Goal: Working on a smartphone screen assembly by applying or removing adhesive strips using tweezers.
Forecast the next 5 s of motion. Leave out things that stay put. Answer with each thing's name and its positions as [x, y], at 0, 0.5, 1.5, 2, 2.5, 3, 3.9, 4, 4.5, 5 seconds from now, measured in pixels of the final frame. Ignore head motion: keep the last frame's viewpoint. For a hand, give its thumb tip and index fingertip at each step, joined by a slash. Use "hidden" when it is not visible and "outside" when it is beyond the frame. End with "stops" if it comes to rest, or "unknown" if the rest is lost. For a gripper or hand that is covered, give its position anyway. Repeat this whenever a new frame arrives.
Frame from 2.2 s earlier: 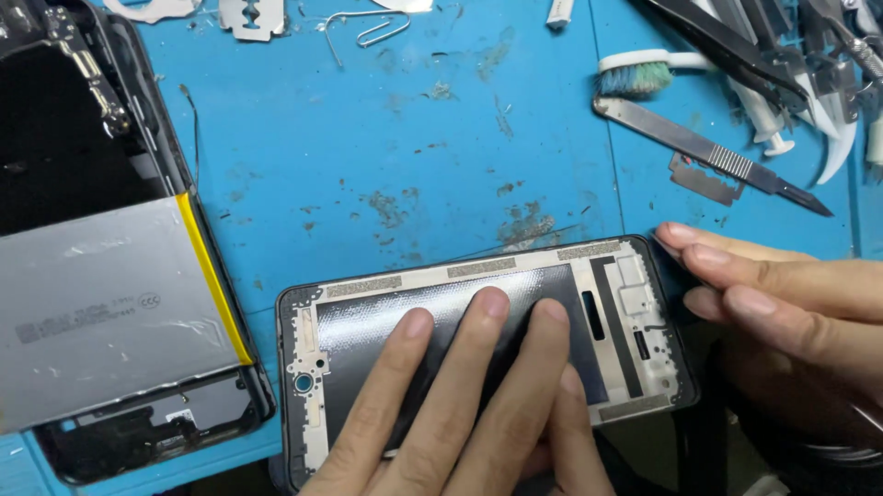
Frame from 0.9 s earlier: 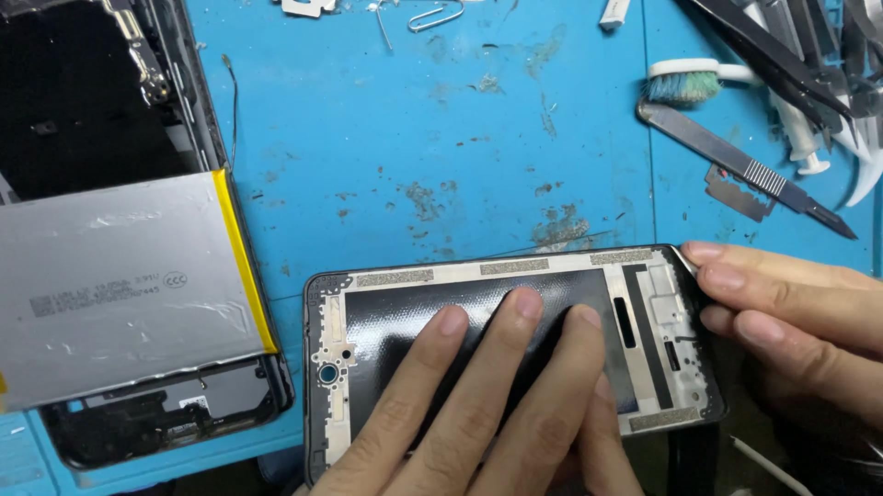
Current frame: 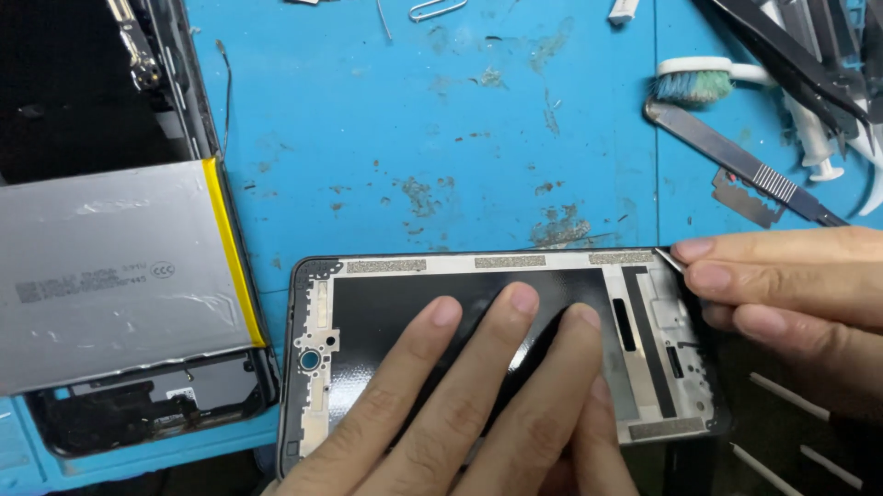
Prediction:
pointed metal scalpel: [679, 267] [688, 267] [684, 267] [680, 270] [691, 267] [689, 269] [632, 269] [632, 271] [799, 237] [803, 240]
left hand: [557, 399]/[579, 325] [553, 402]/[577, 327] [552, 401]/[576, 326] [549, 405]/[577, 330] [552, 403]/[573, 330] [544, 408]/[577, 338] [531, 411]/[569, 350] [527, 404]/[570, 357] [528, 407]/[566, 360] [525, 417]/[561, 358]
right hand: [766, 321]/[736, 299] [769, 313]/[730, 290] [759, 314]/[709, 284] [758, 313]/[706, 285] [782, 308]/[734, 285] [773, 324]/[738, 295] [698, 357]/[685, 337] [708, 366]/[689, 341] [790, 290]/[773, 232] [840, 264]/[806, 193]

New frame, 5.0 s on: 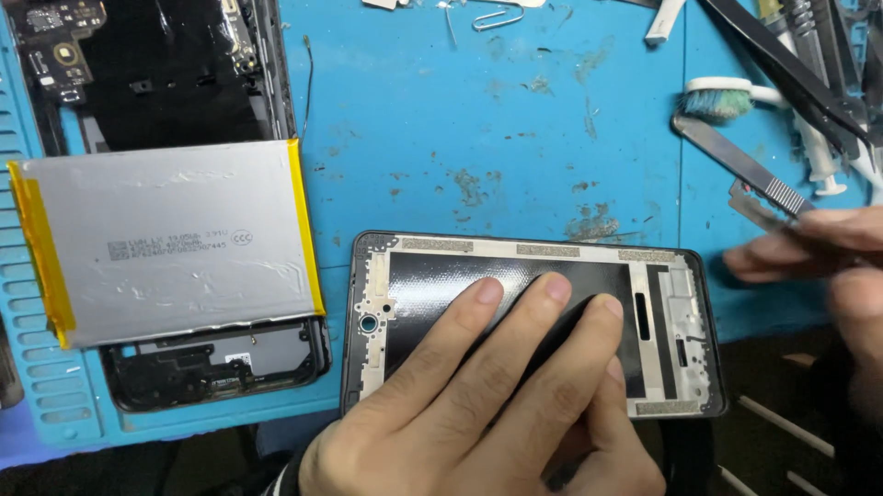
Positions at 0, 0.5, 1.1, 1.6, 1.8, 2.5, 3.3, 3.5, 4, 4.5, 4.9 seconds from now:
pointed metal scalpel: [814, 252] [720, 276] [684, 274] [683, 281] [669, 279] [675, 278] [661, 274] [654, 274] [784, 258] [720, 215] [692, 235]
left hand: [563, 385]/[603, 329] [564, 377]/[601, 322] [569, 377]/[601, 319] [577, 383]/[600, 332] [572, 384]/[599, 334] [577, 379]/[596, 350] [580, 371]/[596, 361] [578, 377]/[595, 351] [571, 352]/[603, 330] [561, 361]/[589, 327] [556, 360]/[580, 329]
right hand: [848, 275]/[818, 209] [754, 329]/[782, 302] [720, 337]/[753, 310] [719, 320]/[717, 303] [694, 304]/[693, 289] [716, 307]/[694, 281] [691, 307]/[678, 285] [700, 304]/[680, 260] [794, 295]/[771, 234] [792, 176]/[763, 174] [760, 199]/[727, 195]

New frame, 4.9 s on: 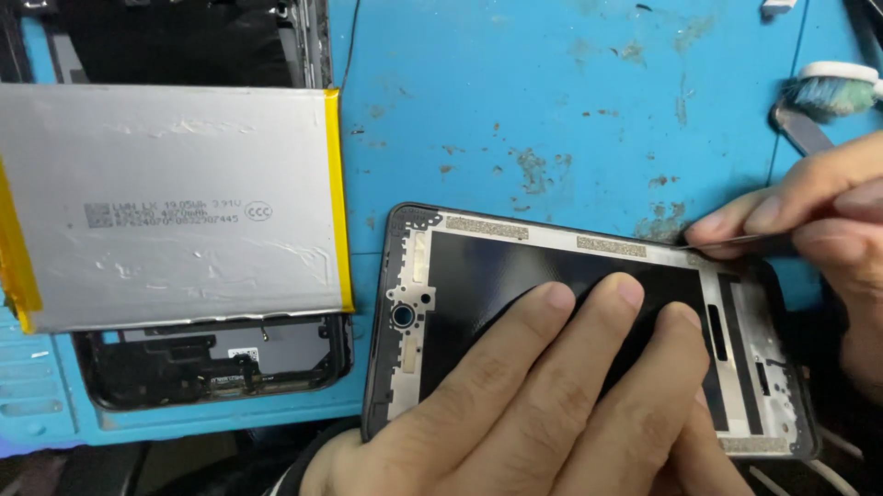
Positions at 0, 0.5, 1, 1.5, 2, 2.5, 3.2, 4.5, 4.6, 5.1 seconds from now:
smartphone frame with black centre panel: [586, 342] [582, 338] [581, 341] [583, 340] [584, 334] [579, 331] [573, 329] [580, 331] [586, 336] [578, 337]
pointed metal scalpel: [752, 241] [740, 241] [747, 247] [739, 272] [709, 275] [694, 272] [701, 269] [718, 270] [716, 274] [723, 277]
left hand: [617, 378]/[648, 345] [627, 380]/[646, 349] [633, 383]/[660, 349] [634, 385]/[660, 347] [628, 371]/[670, 337] [626, 360]/[673, 333] [625, 363]/[668, 333] [617, 365]/[667, 336] [621, 365]/[665, 333] [620, 372]/[664, 338]
right hand: [845, 206]/[797, 199] [822, 217]/[766, 202] [820, 217]/[767, 211] [795, 297]/[792, 267] [790, 318]/[735, 279] [780, 326]/[736, 288] [796, 317]/[742, 284] [785, 323]/[826, 303] [792, 317]/[773, 292] [783, 327]/[798, 302]

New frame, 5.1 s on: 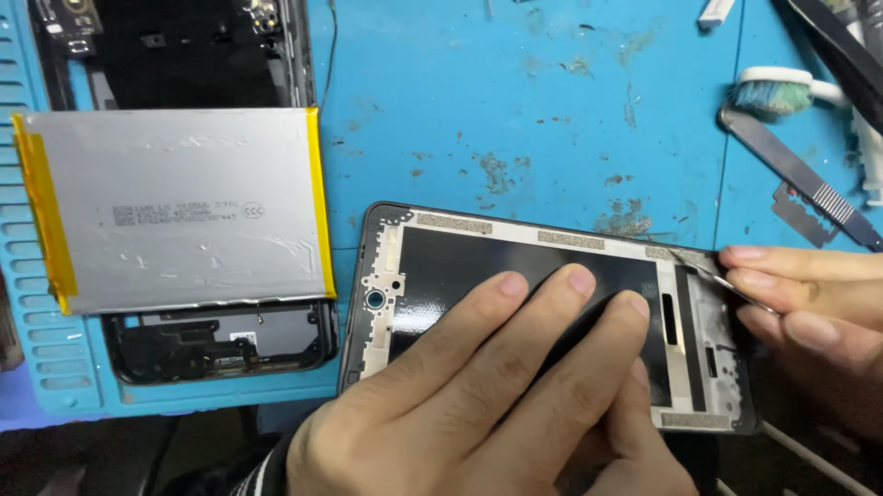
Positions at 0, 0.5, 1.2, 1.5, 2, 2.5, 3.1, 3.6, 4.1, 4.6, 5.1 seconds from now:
smartphone frame with black centre panel: [548, 327] [542, 331] [538, 333] [537, 331] [527, 334] [520, 327] [525, 328] [518, 327] [505, 325] [489, 324] [490, 325]
pointed metal scalpel: [713, 277] [701, 279] [684, 282] [690, 278] [682, 276] [655, 260] [668, 270] [668, 270] [658, 271] [633, 271] [647, 269]
left hand: [588, 359]/[622, 325] [574, 366]/[615, 344] [577, 346]/[612, 329] [579, 350]/[612, 334] [568, 355]/[598, 332] [567, 355]/[594, 327] [584, 360]/[605, 327] [572, 361]/[593, 334] [552, 365]/[565, 347] [553, 361]/[538, 387] [543, 376]/[544, 364]
right hand: [774, 326]/[785, 300] [842, 327]/[810, 287] [768, 322]/[722, 295] [775, 327]/[731, 296] [752, 316]/[741, 292] [739, 307]/[703, 273] [753, 321]/[708, 284] [753, 318]/[711, 285] [716, 331]/[702, 298] [687, 382]/[680, 325] [725, 325]/[680, 276]

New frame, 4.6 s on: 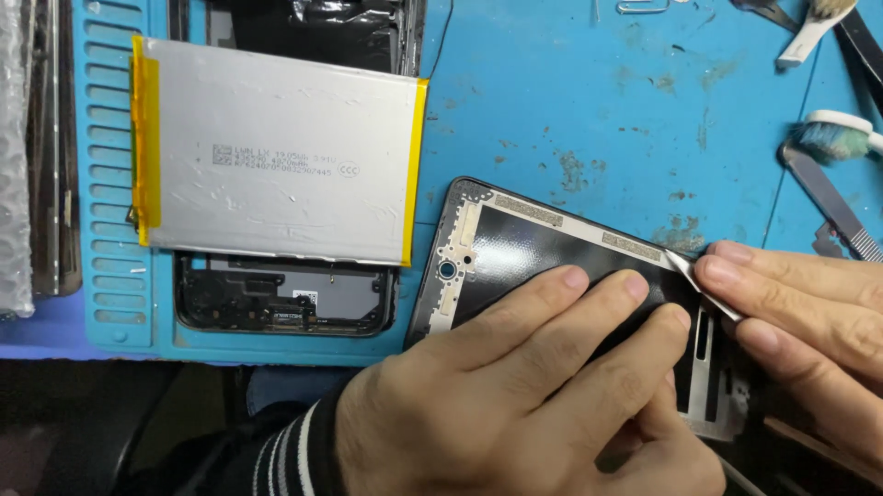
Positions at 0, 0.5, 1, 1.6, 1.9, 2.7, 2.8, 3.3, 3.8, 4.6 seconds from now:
smartphone frame with black centre panel: [586, 314] [588, 316] [596, 325] [610, 350] [631, 360] [608, 359] [604, 358] [596, 339] [601, 329] [626, 322]
pointed metal scalpel: [697, 282] [703, 283] [789, 233] [641, 263] [598, 273] [585, 272] [581, 270] [637, 278] [647, 264] [677, 271]
left hand: [655, 357]/[640, 381] [645, 371]/[645, 359] [645, 355]/[674, 323] [650, 296]/[661, 295] [667, 281]/[649, 270] [626, 295]/[642, 283] [645, 307]/[635, 293] [666, 386]/[659, 355] [679, 399]/[671, 367] [705, 383]/[707, 383]
right hand: [738, 395]/[745, 339] [778, 345]/[739, 294] [859, 283]/[830, 230] [663, 361]/[720, 299] [615, 342]/[659, 316] [620, 324]/[629, 311] [613, 326]/[616, 305] [649, 321]/[673, 310] [691, 352]/[686, 312] [740, 382]/[720, 331]

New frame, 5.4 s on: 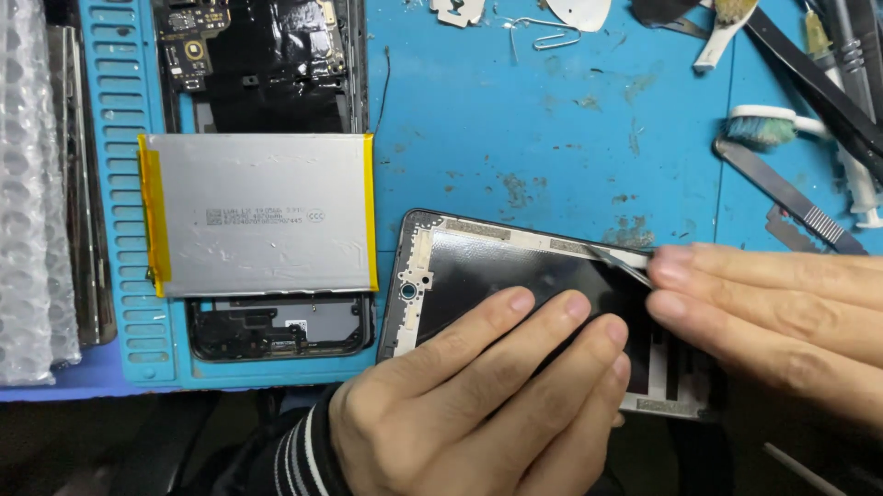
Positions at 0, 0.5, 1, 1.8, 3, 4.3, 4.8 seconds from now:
smartphone frame with black centre panel: [549, 317] [549, 318] [556, 322] [595, 367] [639, 452] [661, 390] [617, 353]
pointed metal scalpel: [629, 270] [638, 270] [651, 272] hidden hidden hidden hidden
white toothbrush with green bristles: [789, 123] [789, 123] [789, 123] [789, 123] [809, 123] outside [838, 262]
left hand: [609, 365]/[612, 370] [612, 368]/[620, 377] [611, 370]/[620, 372] [637, 445]/[648, 427] outside/[691, 480] [669, 464]/[703, 439] [788, 411]/outside
right hand: [728, 388]/[675, 327] [745, 390]/[689, 322] [740, 402]/[698, 326] [862, 280]/[830, 295] [865, 185]/outside [878, 300]/[850, 271] [846, 293]/[817, 277]

